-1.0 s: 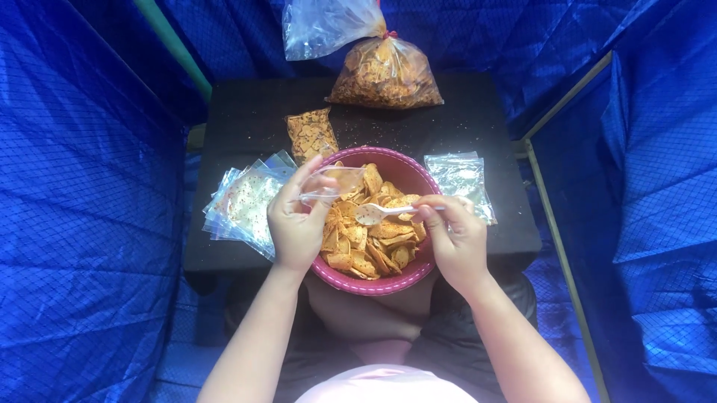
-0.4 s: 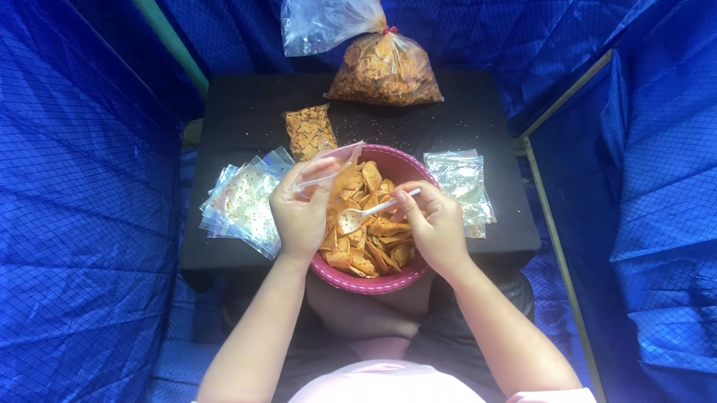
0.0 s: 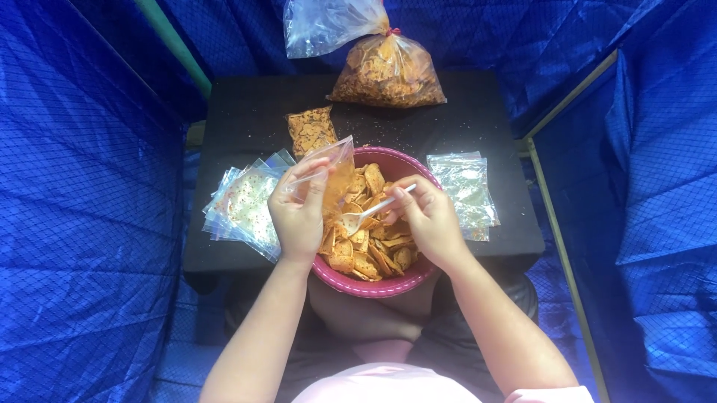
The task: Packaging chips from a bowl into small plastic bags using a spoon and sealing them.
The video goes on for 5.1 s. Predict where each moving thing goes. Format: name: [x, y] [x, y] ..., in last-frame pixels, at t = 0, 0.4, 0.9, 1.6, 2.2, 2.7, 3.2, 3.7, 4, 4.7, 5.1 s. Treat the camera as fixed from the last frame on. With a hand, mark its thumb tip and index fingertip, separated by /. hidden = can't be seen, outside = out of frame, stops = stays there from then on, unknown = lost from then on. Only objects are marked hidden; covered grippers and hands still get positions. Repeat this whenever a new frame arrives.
white plastic spoon: [370, 212] [370, 212] [397, 214] [460, 160] [412, 207] [417, 200] [420, 194] [419, 188] [418, 189] [424, 192] [421, 194]
small clear zip bag: [327, 177] [325, 178] [325, 177] [383, 214] [389, 218] [401, 211] [405, 209] [406, 198] stops
left hand: [326, 169]/[329, 163] [315, 170]/[326, 164] [309, 167]/[320, 165] [380, 223]/[382, 189] [392, 222]/[396, 195] [376, 216]/[384, 207] [383, 230]/[386, 213] [385, 227]/[367, 207] [385, 223]/[372, 219] [388, 231]/[373, 224] [390, 229]/[372, 227]
right hand: [398, 189]/[388, 191] [402, 188]/[391, 189] [442, 185]/[430, 187] [531, 136]/[520, 136] [429, 201]/[423, 196] [439, 193]/[436, 188] [456, 183]/[452, 178] [467, 175]/[455, 173] [464, 177]/[454, 175] [471, 181]/[460, 180] [467, 186]/[458, 183]

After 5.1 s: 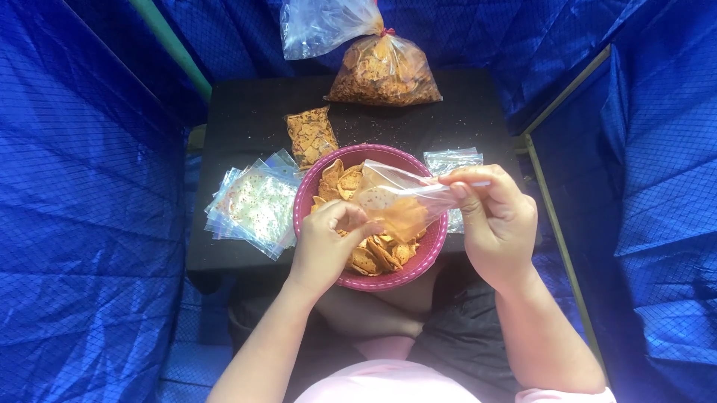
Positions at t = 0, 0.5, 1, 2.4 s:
left hand: [384, 228]/[366, 226] [372, 219]/[370, 220] [379, 230]/[387, 213] [388, 254]/[393, 245]
right hand: [457, 184]/[449, 180] [474, 180]/[463, 180] [466, 184]/[456, 186] [467, 190]/[467, 185]

